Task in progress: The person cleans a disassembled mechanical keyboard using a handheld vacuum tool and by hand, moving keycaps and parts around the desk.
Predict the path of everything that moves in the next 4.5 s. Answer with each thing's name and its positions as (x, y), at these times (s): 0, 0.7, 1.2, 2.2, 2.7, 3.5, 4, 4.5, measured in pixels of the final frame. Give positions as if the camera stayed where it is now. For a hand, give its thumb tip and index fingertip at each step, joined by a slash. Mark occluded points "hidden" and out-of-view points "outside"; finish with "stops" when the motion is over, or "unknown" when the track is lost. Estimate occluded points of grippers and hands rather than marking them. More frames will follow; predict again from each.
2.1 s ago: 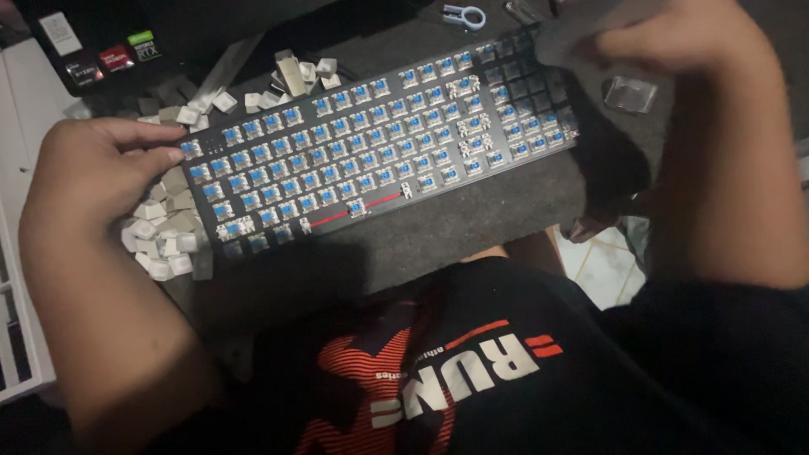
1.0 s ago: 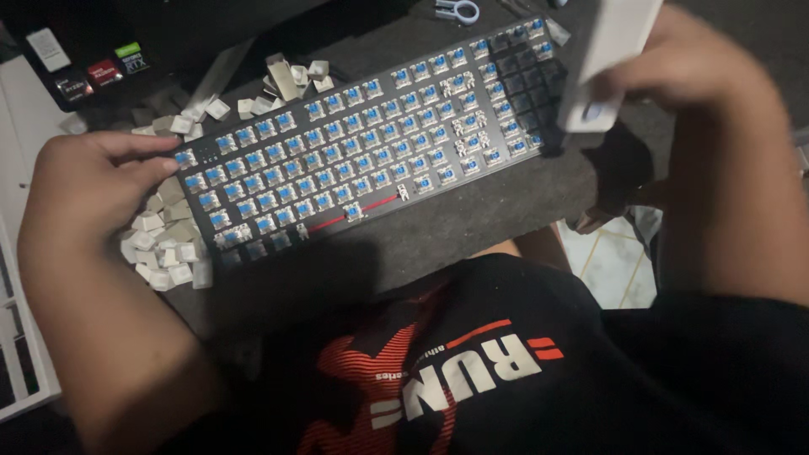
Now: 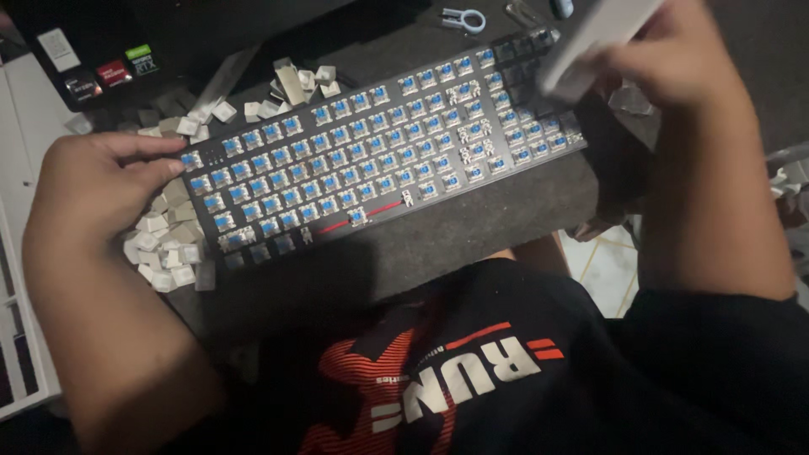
white handheld keyboard cleaning brush: (600, 38) (633, 43) (637, 44) (604, 1) outside (609, 4) (129, 206) (569, 49)
left hand: (180, 168)/(179, 144) (179, 172)/(178, 149) (177, 175)/(177, 156) (182, 172)/(181, 149) (185, 171)/(183, 150) (185, 171)/(182, 150) (160, 158)/(176, 148) (190, 171)/(191, 149)
right hand: (602, 71)/(598, 43) (626, 76)/(612, 45) (624, 94)/(606, 53) (606, 16)/outside (592, 18)/outside (581, 17)/(593, 2) (174, 244)/(139, 189) (549, 78)/(584, 64)

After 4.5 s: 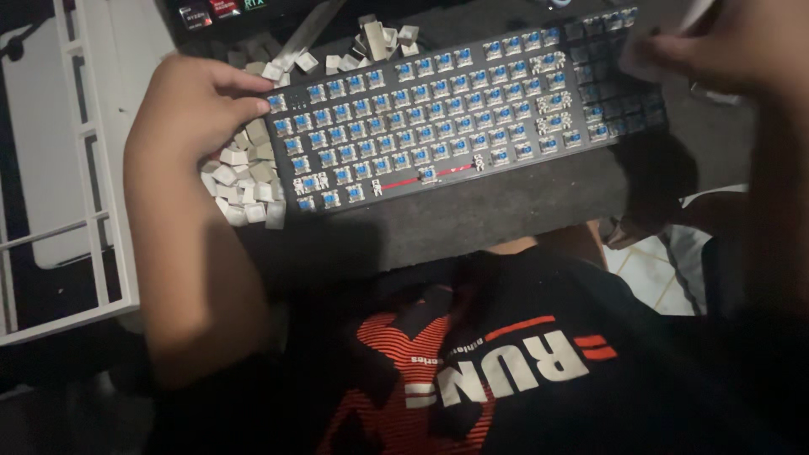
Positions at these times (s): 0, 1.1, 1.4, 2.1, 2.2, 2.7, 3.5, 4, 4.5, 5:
white handheld keyboard cleaning brush: (670, 25) (536, 78) (401, 124) (268, 130) (282, 141) (279, 91) (301, 95) (297, 40) (375, 51) (245, 131)
left hand: (263, 109)/(265, 87) (261, 105)/(263, 83) (253, 106)/(255, 82) (256, 111)/(251, 93) (256, 111)/(251, 91) (254, 110)/(253, 92) (256, 100)/(259, 80) (255, 107)/(254, 90) (260, 98)/(259, 81) (254, 84)/(252, 58)
right hand: (641, 55)/(681, 44) (524, 125)/(514, 74) (426, 194)/(405, 165) (308, 182)/(271, 144) (321, 182)/(284, 153) (287, 156)/(272, 114) (314, 120)/(287, 68) (293, 73)/(292, 36) (417, 113)/(406, 73) (267, 161)/(242, 114)

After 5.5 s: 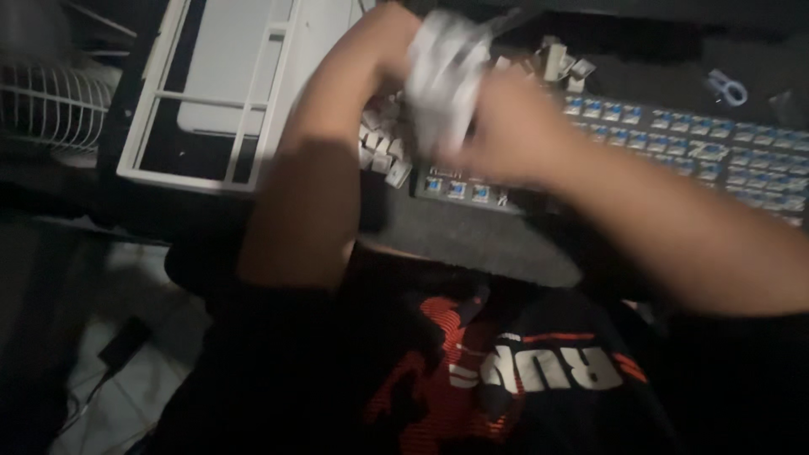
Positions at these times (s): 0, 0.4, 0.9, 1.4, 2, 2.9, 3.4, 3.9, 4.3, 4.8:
white handheld keyboard cleaning brush: (445, 82) (572, 78) (544, 28) (595, 94) (488, 93) (684, 177) (730, 172) outside outside outside
left hand: (439, 76)/(428, 61) (439, 67)/(447, 50) (441, 66)/(446, 56) (436, 66)/(441, 58) (437, 72)/(436, 65) (434, 72)/(438, 60) (433, 71)/(437, 61) (432, 80)/(436, 67) (431, 76)/(434, 66) (423, 78)/(427, 69)
right hand: (438, 143)/(433, 111) (563, 144)/(558, 107) (539, 55)/(549, 15) (589, 152)/(580, 117) (511, 158)/(503, 123) (674, 235)/(668, 199) (677, 209)/(696, 161) outside outside outside

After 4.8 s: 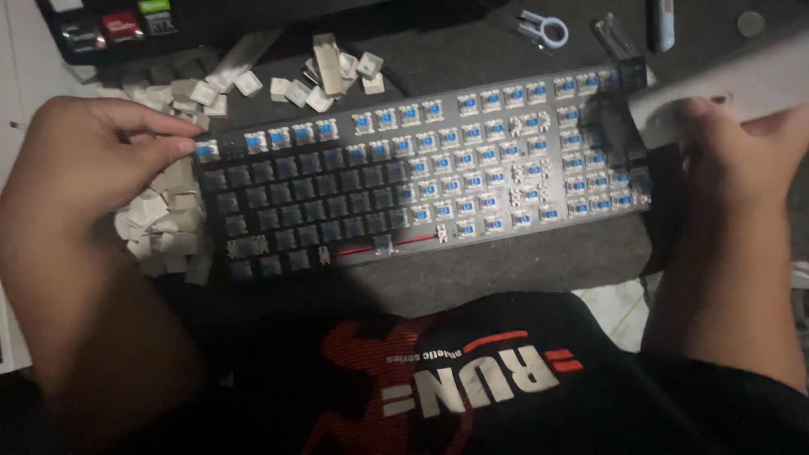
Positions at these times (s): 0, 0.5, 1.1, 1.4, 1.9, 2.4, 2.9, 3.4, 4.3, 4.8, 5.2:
white handheld keyboard cleaning brush: (723, 91) (628, 80) (643, 62) (715, 34) (752, 15) (752, 6) (699, 42) outside (712, 40) (663, 14) (674, 45)
left hand: (185, 148)/(187, 133) (183, 134)/(185, 119) (190, 136)/(191, 118) (182, 138)/(187, 125) (176, 140)/(181, 133) (181, 139)/(189, 128) (199, 148)/(195, 129) (187, 145)/(189, 124) (193, 137)/(195, 111) (193, 135)/(196, 117) (198, 131)/(198, 109)
right hand: (698, 106)/(728, 73) (581, 128)/(592, 82) (611, 78)/(663, 31) (702, 27)/outside (703, 41)/(734, 11) (722, 24)/outside (655, 85)/(692, 31) (647, 37)/outside (664, 70)/(709, 27) (608, 48)/(662, 2) (644, 76)/(682, 40)

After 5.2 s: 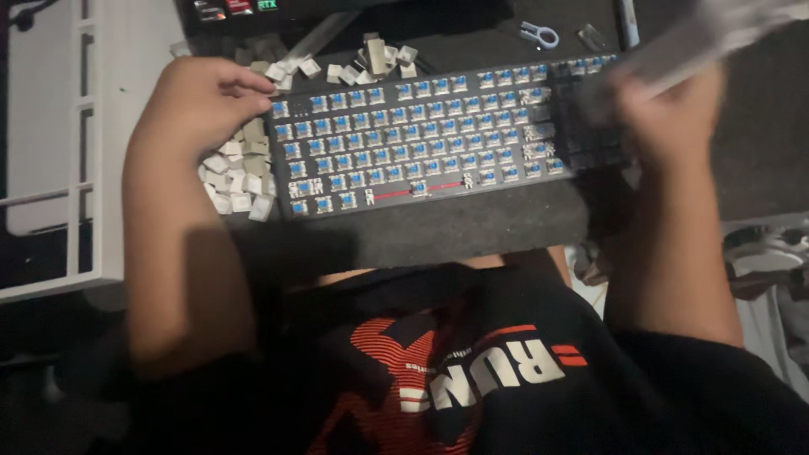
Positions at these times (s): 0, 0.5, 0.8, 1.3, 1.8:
white handheld keyboard cleaning brush: (676, 53) (669, 75) (626, 89) (673, 98) (664, 68)
right hand: (651, 78)/(683, 50) (629, 104)/(644, 79) (591, 125)/(600, 94) (651, 160)/(643, 124) (634, 100)/(668, 53)

